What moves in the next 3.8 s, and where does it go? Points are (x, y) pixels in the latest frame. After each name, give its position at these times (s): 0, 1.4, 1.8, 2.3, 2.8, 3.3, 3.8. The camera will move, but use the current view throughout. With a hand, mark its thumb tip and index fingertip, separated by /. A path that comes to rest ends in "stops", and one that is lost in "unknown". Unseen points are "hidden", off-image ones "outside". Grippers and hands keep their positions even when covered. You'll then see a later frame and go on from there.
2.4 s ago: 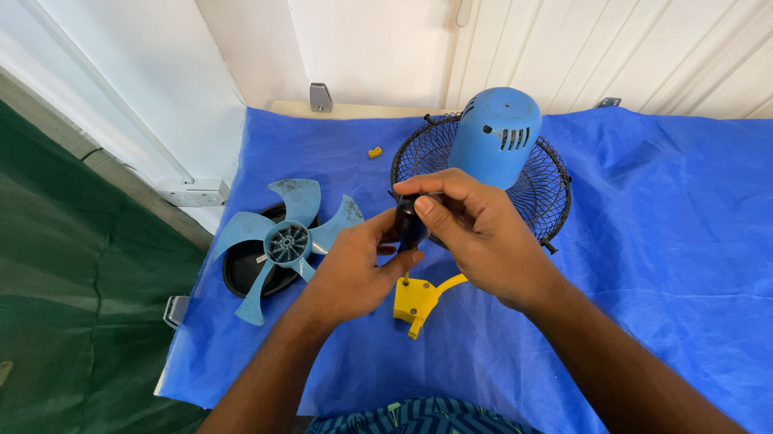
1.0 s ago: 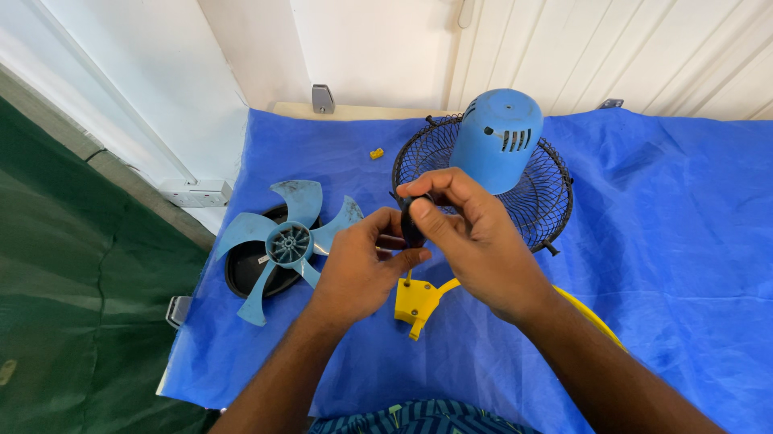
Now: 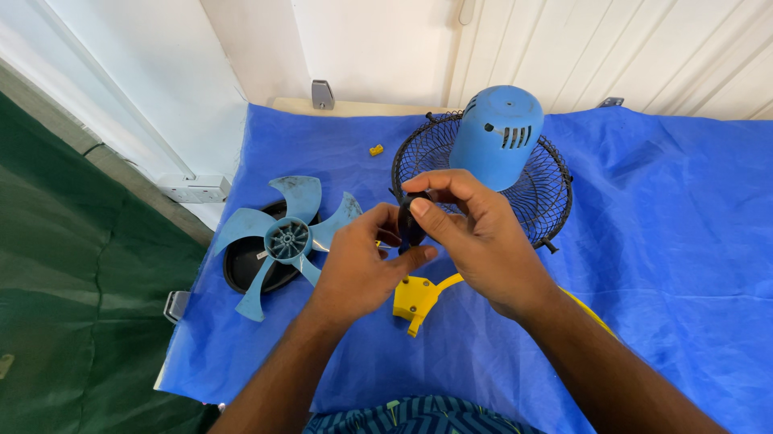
black-handled screwdriver: (409, 233) (416, 234) (397, 215) (377, 250) (392, 271) (393, 283) (393, 279)
left hand: (433, 254)/(411, 236) (427, 251)/(418, 237) (411, 229)/(398, 213) (394, 253)/(381, 248) (403, 293)/(391, 264) (394, 310)/(395, 273) (414, 296)/(403, 279)
right hand: (420, 206)/(406, 191) (417, 224)/(416, 187) (439, 243)/(433, 212) (426, 387)/(437, 350) (435, 391)/(443, 371) (448, 322)/(453, 279) (449, 322)/(446, 280)

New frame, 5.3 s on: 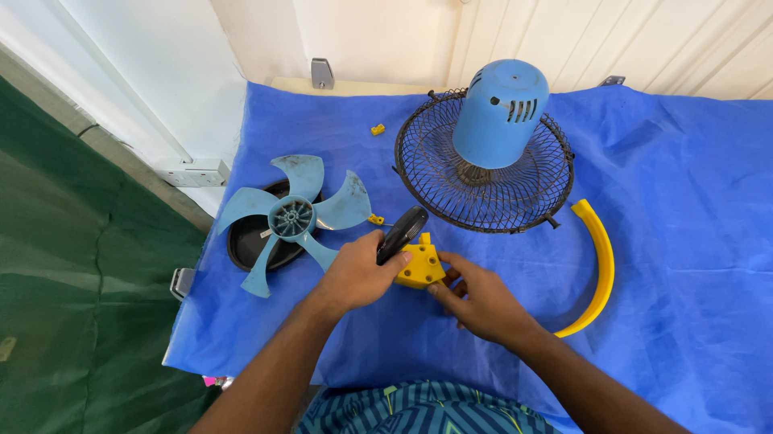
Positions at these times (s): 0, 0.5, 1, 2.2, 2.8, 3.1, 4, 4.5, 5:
black-handled screwdriver: (388, 250) (380, 187) (408, 192) (428, 197) (432, 202) (434, 204) stops
left hand: (407, 255)/(395, 252) (396, 186)/(396, 181) (427, 195)/(421, 186) (442, 207)/(439, 188) (451, 216)/(439, 199) (457, 222)/(438, 197) (434, 223)/(448, 184) (445, 229)/(439, 197) (451, 236)/(439, 197)
right hand: (433, 293)/(435, 256) (436, 305)/(444, 272) (434, 280)/(438, 244) (429, 251)/(423, 238) (430, 254)/(431, 247) (452, 216)/(441, 207) (451, 184)/(442, 153) (447, 184)/(452, 148) (446, 182)/(442, 165)

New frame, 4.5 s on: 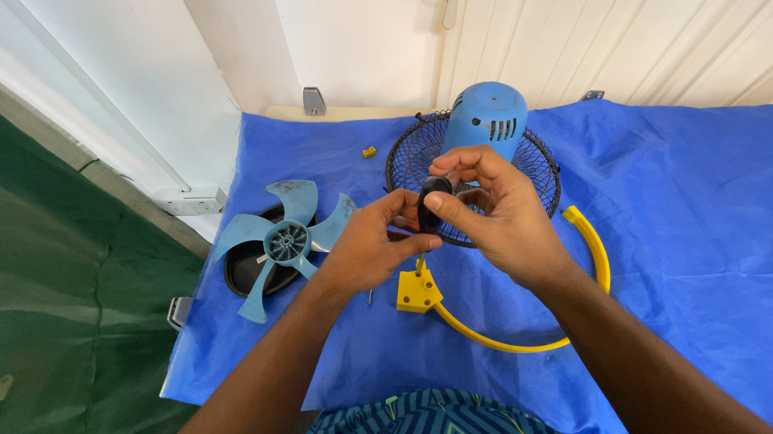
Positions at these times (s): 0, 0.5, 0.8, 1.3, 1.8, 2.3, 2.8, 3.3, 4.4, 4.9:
left hand: (437, 245)/(430, 214) (442, 252)/(429, 215) (435, 245)/(436, 220) (437, 250)/(431, 220) (438, 248)/(426, 227) (431, 247)/(439, 216) (439, 249)/(428, 224) (435, 247)/(437, 227) (444, 249)/(424, 227) (440, 250)/(428, 234)
right hand: (435, 202)/(438, 168) (434, 200)/(430, 184) (434, 198)/(426, 173) (437, 198)/(427, 183) (439, 194)/(435, 181) (451, 190)/(432, 184) (445, 191)/(438, 182) (451, 187)/(431, 179) (438, 193)/(428, 186) (445, 185)/(433, 175)

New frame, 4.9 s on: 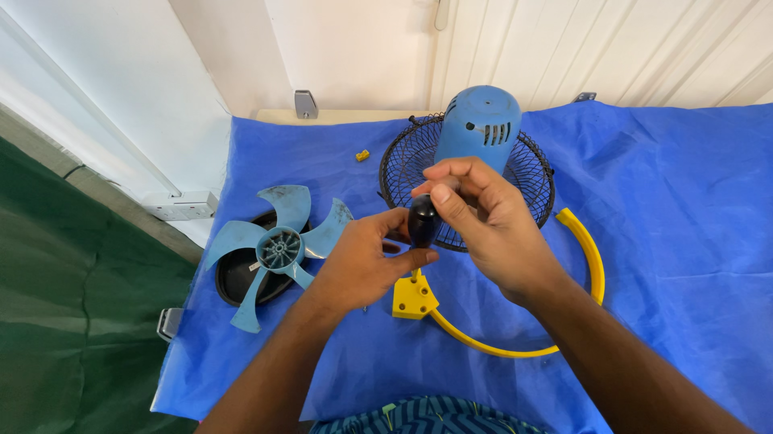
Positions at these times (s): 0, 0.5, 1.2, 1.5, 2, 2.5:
left hand: (434, 258)/(422, 242) (431, 257)/(427, 227) (433, 258)/(430, 229) (435, 262)/(422, 242) (425, 259)/(422, 243) (427, 263)/(421, 236)
right hand: (438, 194)/(426, 183) (432, 200)/(414, 195) (434, 201)/(418, 196) (431, 205)/(425, 196) (435, 197)/(415, 195) (437, 198)/(412, 199)

